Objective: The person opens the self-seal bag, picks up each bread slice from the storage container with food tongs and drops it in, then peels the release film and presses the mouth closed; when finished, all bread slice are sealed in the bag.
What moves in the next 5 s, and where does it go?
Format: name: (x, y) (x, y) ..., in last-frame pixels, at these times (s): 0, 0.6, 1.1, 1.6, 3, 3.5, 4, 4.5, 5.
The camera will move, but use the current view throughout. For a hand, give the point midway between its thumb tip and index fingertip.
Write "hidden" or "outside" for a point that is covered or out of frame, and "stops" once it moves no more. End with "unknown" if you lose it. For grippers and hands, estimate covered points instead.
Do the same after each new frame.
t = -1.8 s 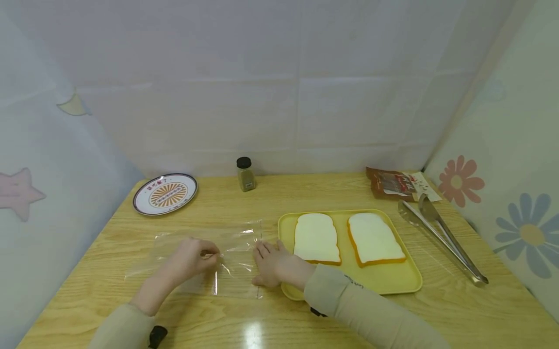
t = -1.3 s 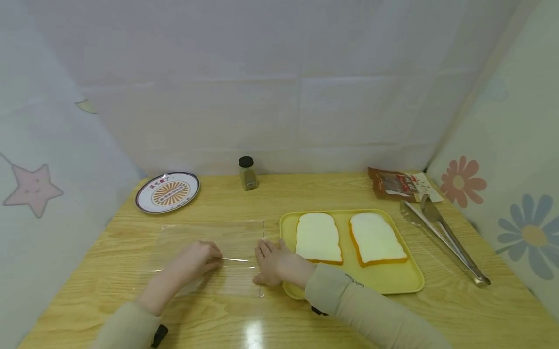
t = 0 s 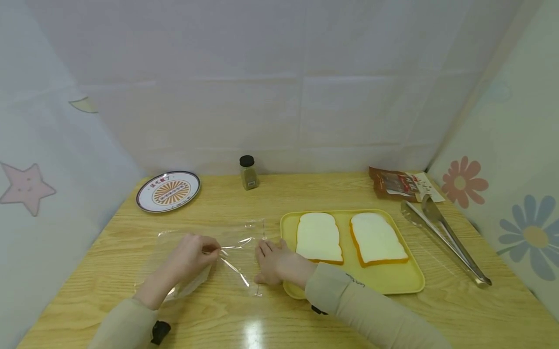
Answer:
clear self-seal plastic bag: (207, 257) (211, 256) (214, 257) (219, 255) (217, 255) (214, 250) (216, 251) (213, 255) (210, 253)
left hand: (212, 253) (212, 257) (212, 256) (218, 251) (220, 252) (212, 242) (205, 238) (213, 241) (214, 237)

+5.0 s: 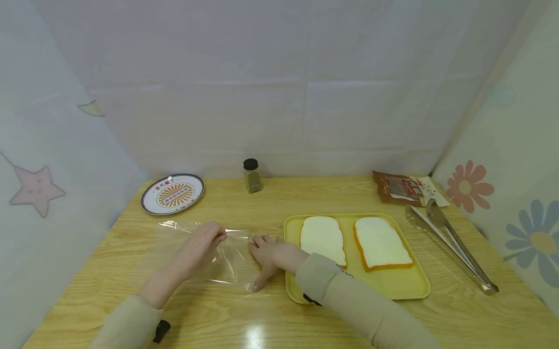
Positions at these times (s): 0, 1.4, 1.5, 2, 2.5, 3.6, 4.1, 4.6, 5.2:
metal food tongs: (452, 245) (452, 245) (452, 245) (452, 245) (452, 245) hidden (449, 245) (454, 239) (466, 285)
right hand: (243, 267) (250, 252) (253, 249) (313, 228) (400, 240) unknown

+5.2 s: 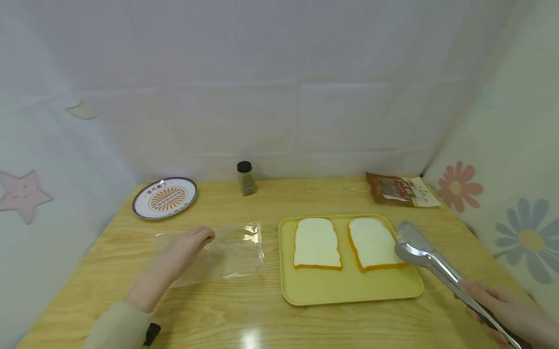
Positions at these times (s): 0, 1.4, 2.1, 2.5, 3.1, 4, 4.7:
metal food tongs: (458, 283) hidden (409, 284) (404, 277) (408, 275) (376, 262) (334, 259)
white bread slice: (375, 243) hidden (375, 238) (375, 238) (377, 238) (332, 233) (285, 245)

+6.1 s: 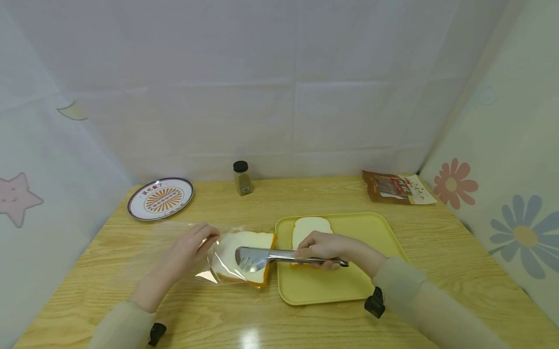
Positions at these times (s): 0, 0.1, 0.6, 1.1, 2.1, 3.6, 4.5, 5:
metal food tongs: (289, 258) (287, 258) (279, 259) (278, 258) (265, 254) (251, 253) (255, 248) (264, 243)
white bread slice: (244, 257) (242, 257) (234, 258) (234, 259) (221, 255) (208, 254) (210, 255) (213, 254)
right hand: (289, 261) (287, 262) (279, 264) (278, 263) (266, 257) (249, 256) (254, 253) (265, 248)

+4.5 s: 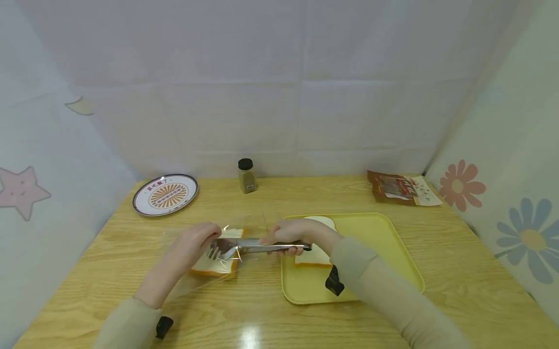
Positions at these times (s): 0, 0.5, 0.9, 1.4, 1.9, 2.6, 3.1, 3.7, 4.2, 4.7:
metal food tongs: (259, 246) (269, 241) (278, 238) (299, 237) (326, 240) (368, 262) (392, 278) (390, 305) (377, 310) (368, 301)
right hand: (259, 251) (270, 247) (278, 244) (298, 241) (325, 247) (369, 273) (397, 292) (394, 318) (376, 324) (369, 318)

